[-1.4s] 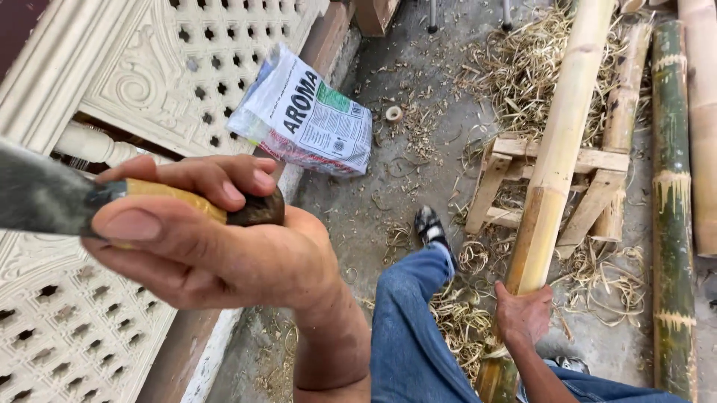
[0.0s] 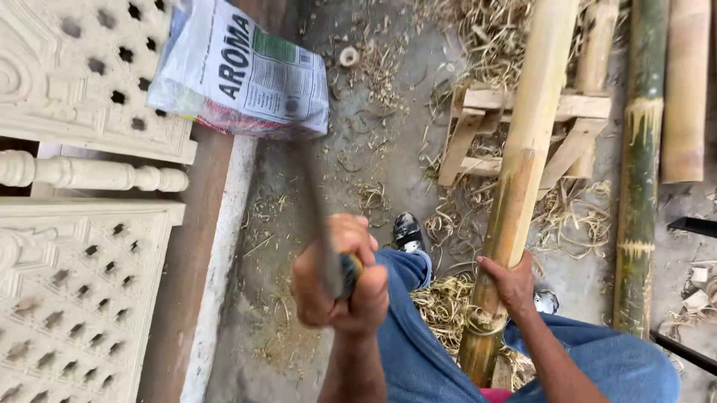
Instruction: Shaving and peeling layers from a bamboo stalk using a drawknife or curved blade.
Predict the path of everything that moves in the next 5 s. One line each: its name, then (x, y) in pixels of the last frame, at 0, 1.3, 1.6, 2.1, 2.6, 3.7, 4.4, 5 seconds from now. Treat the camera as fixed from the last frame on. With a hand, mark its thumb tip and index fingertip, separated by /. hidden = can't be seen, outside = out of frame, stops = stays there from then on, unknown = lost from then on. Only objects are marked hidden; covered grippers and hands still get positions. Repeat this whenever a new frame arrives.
curved knife with yellow handle: (323, 235) (596, 74) (565, 118) (552, 206) (528, 241) (517, 288) (543, 107) (550, 185)
long partly peeled bamboo pole: (522, 168) (530, 203) stops
left hand: (369, 252)/(349, 239) (576, 80)/(544, 88) (545, 121)/(516, 127) (540, 210)/(511, 211) (518, 245)/(490, 245) (518, 294)/(492, 285) (527, 122)/(505, 123) (532, 193)/(508, 184)
right hand: (481, 253)/(517, 245) (609, 88)/(621, 90) (580, 130)/(586, 139) (560, 219)/(574, 228) (543, 257)/(544, 258) (536, 304)/(544, 308) (563, 123)/(575, 125) (562, 197)/(571, 202)

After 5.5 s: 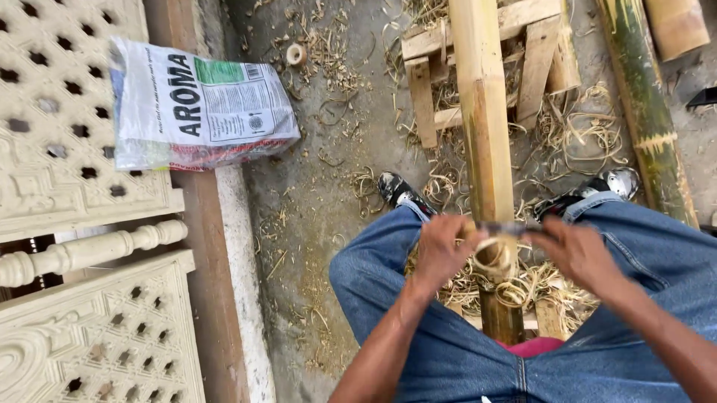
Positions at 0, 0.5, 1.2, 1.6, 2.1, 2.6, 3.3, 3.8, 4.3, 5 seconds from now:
curved knife with yellow handle: (502, 228) (485, 39) (503, 228) (481, 144) (476, 60) (490, 156) (466, 63) (478, 125) (481, 231) (475, 115)
left hand: (485, 235)/(467, 235) (470, 59)/(452, 64) (486, 235)/(468, 228) (462, 157)/(449, 152) (458, 78)/(442, 75) (471, 170)/(454, 167) (453, 84)/(439, 82) (459, 140)/(446, 137) (462, 237)/(454, 224) (458, 131)/(446, 129)
right hand: (530, 239)/(543, 244) (507, 46)/(518, 41) (522, 233)/(538, 236) (500, 147)/(512, 152) (494, 65)/(512, 65) (505, 160)/(524, 165) (490, 70)/(501, 70) (495, 127)/(514, 134) (505, 242)/(530, 248) (498, 112)/(517, 123)

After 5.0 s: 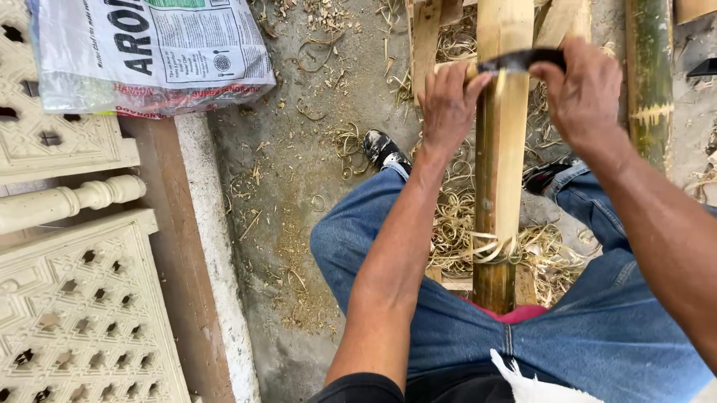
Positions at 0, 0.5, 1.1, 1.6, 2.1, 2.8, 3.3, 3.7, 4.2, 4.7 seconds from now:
curved knife with yellow handle: (510, 60) (500, 219) (506, 5) (510, 136) (410, 119) (495, 90) (513, 73) (526, 62) (507, 229) hidden
left hand: (487, 79)/(470, 75) (476, 229)/(467, 223) (489, 23)/(472, 9) (483, 145)/(474, 137) (396, 172)/(400, 177) (444, 105)/(431, 118) outside (503, 76)/(475, 70) (498, 238)/(479, 223) outside
right hand: (540, 59)/(558, 74) (518, 231)/(544, 238) (544, 3)/(553, 8) (536, 140)/(556, 152) (509, 182)/(541, 174) (566, 135)/(598, 121) unknown

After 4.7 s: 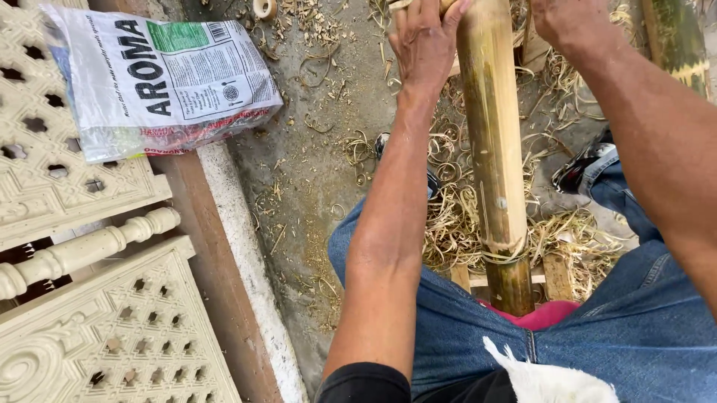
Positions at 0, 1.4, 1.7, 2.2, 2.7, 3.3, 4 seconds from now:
curved knife with yellow handle: hidden (477, 16) (499, 97) (502, 207) (472, 20) (508, 240) (477, 38)
left hand: (468, 9)/(447, 0) (456, 27)/(438, 21) (478, 116)/(458, 108) (480, 218)/(468, 212) (457, 31)/(435, 24) (487, 247)/(472, 230) (460, 54)/(443, 39)
right hand: outside (524, 9)/(525, 13) (524, 100)/(544, 106) (531, 216)/(548, 222) (520, 14)/(527, 17) (533, 248)/(557, 260) unknown

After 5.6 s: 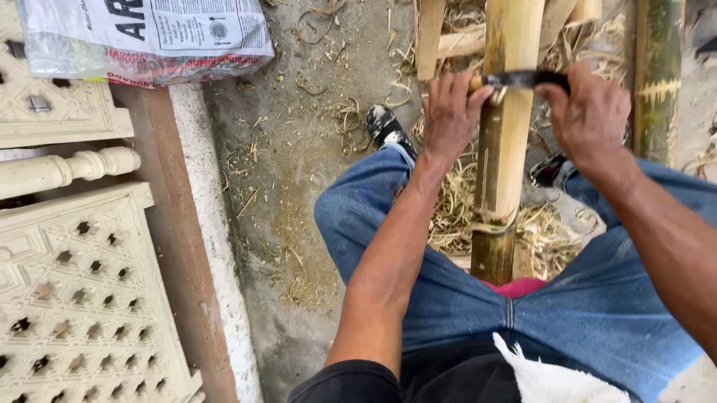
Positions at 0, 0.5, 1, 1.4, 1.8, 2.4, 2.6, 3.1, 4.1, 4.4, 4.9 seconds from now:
curved knife with yellow handle: (513, 78) (494, 172) (500, 148) (506, 126) (475, 172) (447, 22) (498, 80) (504, 122) (514, 194) outside (533, 45)
long partly peeled bamboo pole: (503, 140) (503, 140) (503, 140) (503, 140) (503, 140) (500, 118) (499, 126) stops
left hand: (488, 90)/(473, 80) (471, 176)/(458, 168) outside (482, 134)/(470, 125) (429, 185)/(426, 188) (403, 83)/(401, 90) (453, 101)/(436, 104) outside (500, 188)/(480, 174) outside (510, 62)/(484, 53)
right hand: (544, 83)/(562, 97) (518, 185)/(538, 192) unknown

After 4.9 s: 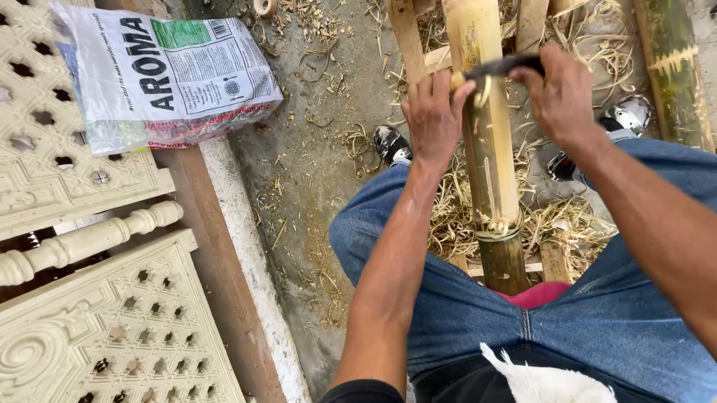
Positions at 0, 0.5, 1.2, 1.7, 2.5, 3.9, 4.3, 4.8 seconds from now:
curved knife with yellow handle: (494, 67) (497, 220) (470, 4) (496, 182) hidden (468, 17) (488, 143) (477, 108)
left hand: (473, 87)/(450, 81) (478, 223)/(463, 208) (451, 27)/(431, 26) (476, 191)/(459, 185) (439, 23)/(425, 16) (439, 39)/(433, 29) (460, 155)/(452, 151) (454, 118)/(445, 111)
right hand: (514, 69)/(529, 72) (522, 231)/(541, 235) (489, 6)/outside (520, 186)/(542, 192) unknown

